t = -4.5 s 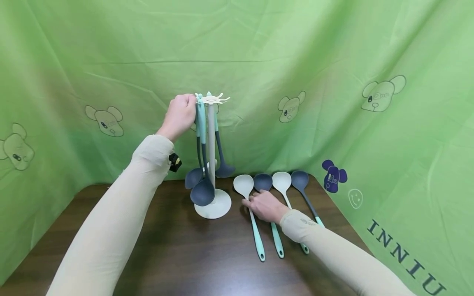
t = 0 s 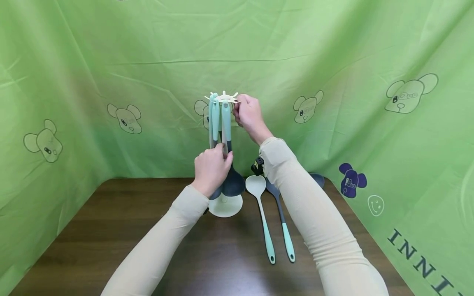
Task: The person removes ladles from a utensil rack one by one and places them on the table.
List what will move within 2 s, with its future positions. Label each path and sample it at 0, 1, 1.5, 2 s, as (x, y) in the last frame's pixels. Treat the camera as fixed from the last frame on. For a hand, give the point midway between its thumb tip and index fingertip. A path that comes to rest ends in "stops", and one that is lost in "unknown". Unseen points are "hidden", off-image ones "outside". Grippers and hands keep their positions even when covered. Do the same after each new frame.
dark gray ladle with mint handle: (229, 148) (231, 154) (214, 162) (181, 166)
left hand: (232, 153) (237, 155) (220, 166) (186, 170)

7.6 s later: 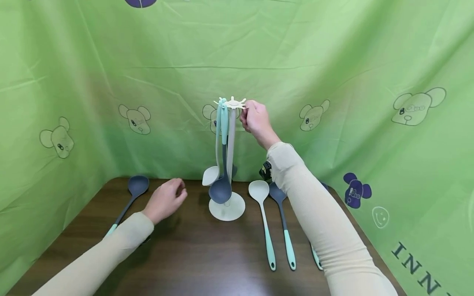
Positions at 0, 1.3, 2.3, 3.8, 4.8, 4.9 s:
dark gray ladle with mint handle: (224, 152) (221, 152) (173, 178) (163, 186) (156, 211) (155, 212)
left hand: (186, 191) (230, 154) (183, 183) (169, 191) (159, 213) (159, 214)

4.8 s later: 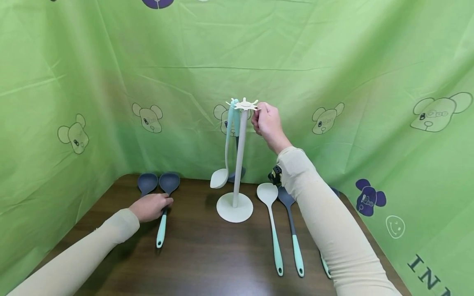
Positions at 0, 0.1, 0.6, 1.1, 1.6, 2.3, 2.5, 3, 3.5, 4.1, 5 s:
dark gray ladle with mint handle: (165, 209) (164, 210) (161, 213) (158, 215) (156, 215) (153, 218) stops
white ladle with mint handle: (227, 147) (227, 147) (227, 147) (227, 147) (227, 147) (227, 147) (227, 147) (230, 147) (230, 148) (224, 145) (200, 178)
left hand: (168, 210) (167, 211) (168, 215) (166, 215) (163, 216) (193, 194) (210, 182) (231, 158) (233, 160) (229, 157) (205, 186)

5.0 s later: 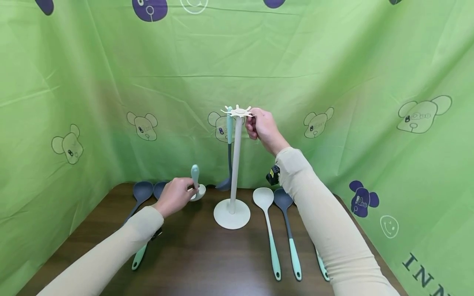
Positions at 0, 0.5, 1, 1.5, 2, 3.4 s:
white ladle with mint handle: (196, 184) (187, 196) (182, 211) (180, 221) (179, 224) (176, 225)
left hand: (201, 191) (189, 203) (186, 210) (185, 216) (187, 220) unknown

